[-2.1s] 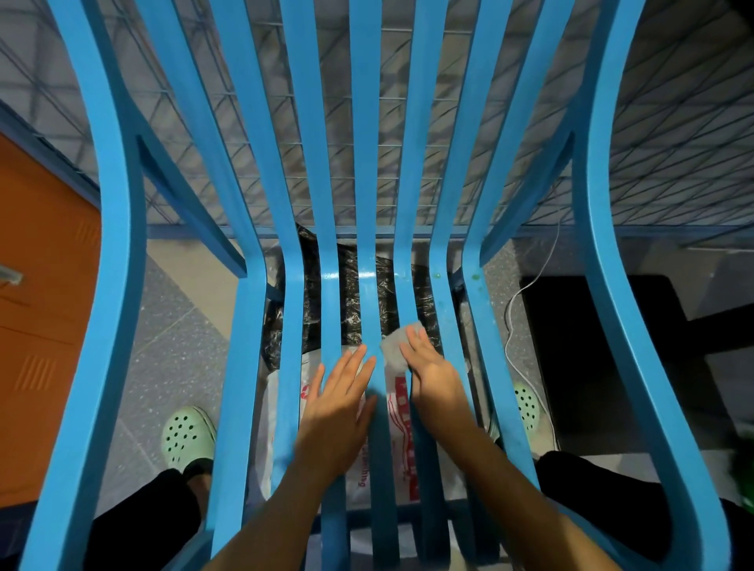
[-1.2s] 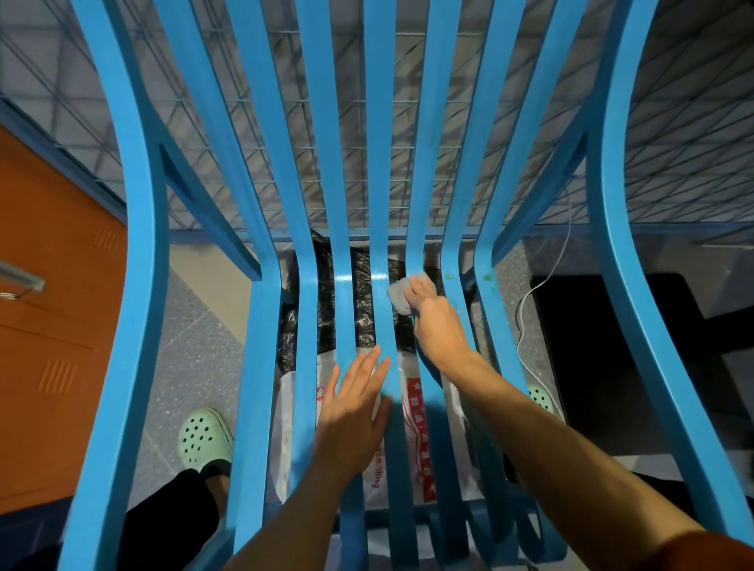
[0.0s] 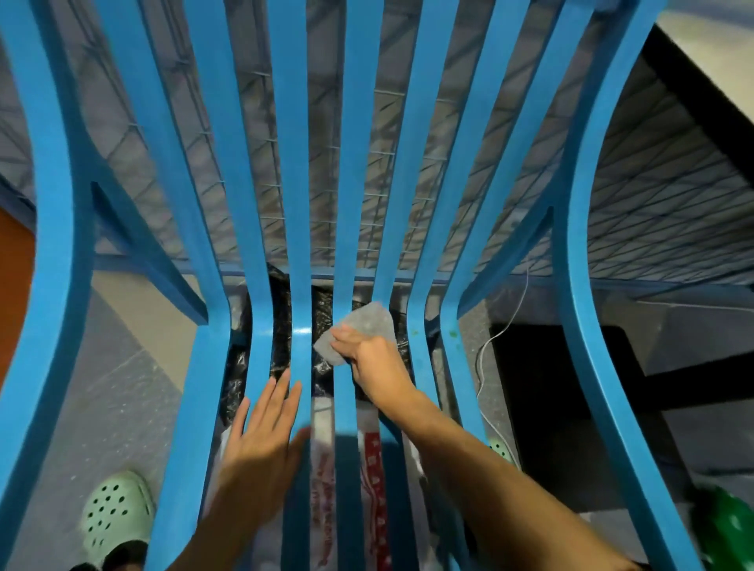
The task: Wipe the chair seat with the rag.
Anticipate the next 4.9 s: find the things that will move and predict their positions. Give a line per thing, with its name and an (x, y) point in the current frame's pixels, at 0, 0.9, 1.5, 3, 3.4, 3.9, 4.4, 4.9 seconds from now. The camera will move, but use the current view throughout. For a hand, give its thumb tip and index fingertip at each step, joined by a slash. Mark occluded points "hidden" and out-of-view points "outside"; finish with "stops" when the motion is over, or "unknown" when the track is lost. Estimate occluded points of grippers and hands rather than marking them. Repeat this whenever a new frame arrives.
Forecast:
small gray rag: (356, 330) (324, 303) (322, 295) outside outside outside (435, 523) (423, 443)
left hand: (308, 421)/(296, 389) (306, 413)/(301, 383) (309, 422)/(301, 384) outside/(355, 551) outside/(410, 566) outside/(407, 531) outside/(412, 520) outside/(409, 526)
right hand: (358, 358)/(332, 339) (339, 314)/(328, 308) (335, 303)/(325, 299) outside outside outside (460, 525)/(438, 495) (447, 465)/(429, 437)

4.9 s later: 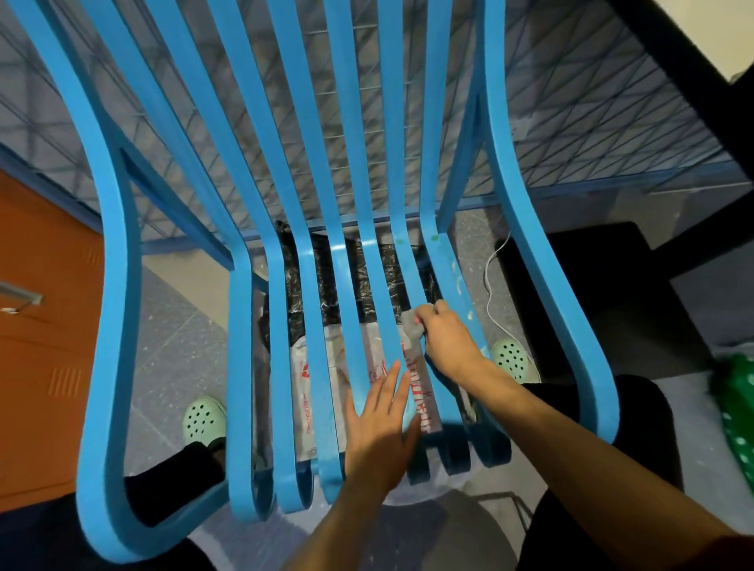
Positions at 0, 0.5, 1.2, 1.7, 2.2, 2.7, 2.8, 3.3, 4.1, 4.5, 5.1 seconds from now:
small gray rag: (412, 324) (434, 409) (412, 325) (416, 311) (436, 391) (406, 290) (401, 273) (406, 227) (396, 212) (396, 245) (396, 236)
left hand: (424, 420)/(408, 383) (426, 411)/(405, 367) (394, 379)/(394, 353) (393, 377)/(395, 353) (392, 357)/(390, 329) (385, 320)/(381, 294) stops
right hand: (434, 337)/(417, 319) (446, 437)/(437, 394) (422, 329)/(414, 317) (432, 319)/(424, 311) (423, 397)/(430, 395) (417, 290)/(410, 283) (417, 278)/(405, 272) (421, 237)/(410, 233) (414, 219)/(401, 215) (409, 249)/(398, 238) (410, 238)/(396, 233)

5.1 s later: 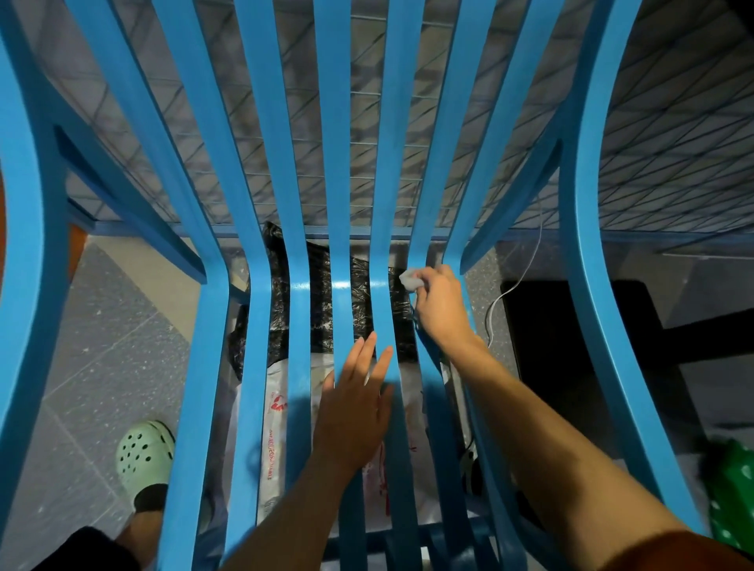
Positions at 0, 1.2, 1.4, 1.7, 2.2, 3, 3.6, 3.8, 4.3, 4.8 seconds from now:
small gray rag: (411, 279) (446, 512) (450, 568) (446, 553) (419, 554) (380, 351) (400, 459) (429, 503) (495, 524) (480, 471)
left hand: (388, 388)/(388, 349) (409, 475)/(396, 420) (405, 508)/(394, 449) (389, 546)/(387, 480) (360, 540)/(350, 474) (371, 456)/(358, 410) (366, 460)/(351, 402) (371, 445)/(356, 394) (407, 462)/(398, 410) (427, 447)/(414, 388)
right hand: (428, 286)/(412, 275) (450, 518)/(436, 508) outside/(448, 553) (462, 554)/(443, 566) (402, 559)/(388, 537) (400, 369)/(376, 348) (401, 460)/(385, 445) (430, 485)/(409, 496) (514, 542)/(488, 531) (497, 476)/(484, 457)

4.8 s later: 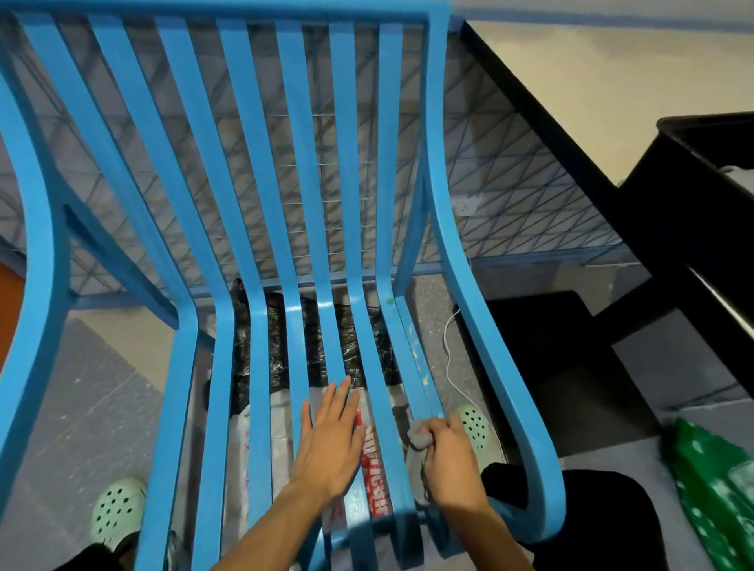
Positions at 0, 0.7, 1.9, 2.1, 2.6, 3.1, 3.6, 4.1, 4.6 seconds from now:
small gray rag: (418, 443) (389, 331) (385, 312) (396, 343) (429, 447) (413, 398) (389, 323) (383, 310) (404, 379)
left hand: (364, 420)/(356, 381) (370, 373)/(367, 345) (370, 372)/(368, 342) (375, 371)/(367, 338) (378, 413)/(366, 376) (374, 396)/(369, 361) (372, 397)/(371, 367) (374, 399)/(371, 368) (379, 406)/(370, 367)
right hand: (432, 443)/(421, 431) (394, 333)/(387, 331) (398, 323)/(384, 311) (411, 358)/(395, 342) (437, 469)/(418, 448) (426, 405)/(410, 393) (402, 328)/(389, 322) (399, 322)/(385, 314) (425, 394)/(405, 370)

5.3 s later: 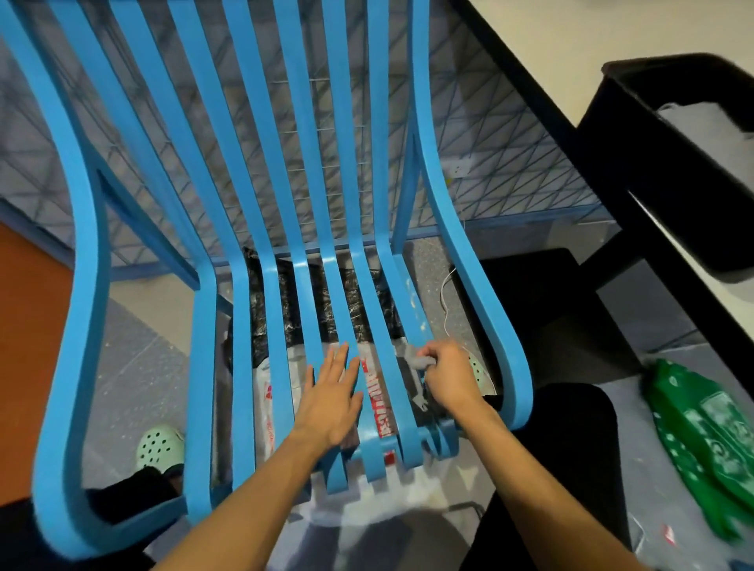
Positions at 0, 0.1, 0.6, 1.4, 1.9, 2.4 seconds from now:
small gray rag: (418, 366) (415, 379) (391, 397) (352, 431) (316, 424) (368, 389)
left hand: (362, 387)/(356, 350) (356, 396)/(347, 358) (352, 410)/(343, 373) (324, 441)/(323, 404) (322, 412)/(326, 401) (360, 384)/(368, 374)
right hand: (438, 371)/(418, 372) (436, 390)/(416, 383) (405, 402)/(386, 398) (354, 435)/(338, 441) (322, 410)/(314, 394) (363, 390)/(361, 350)

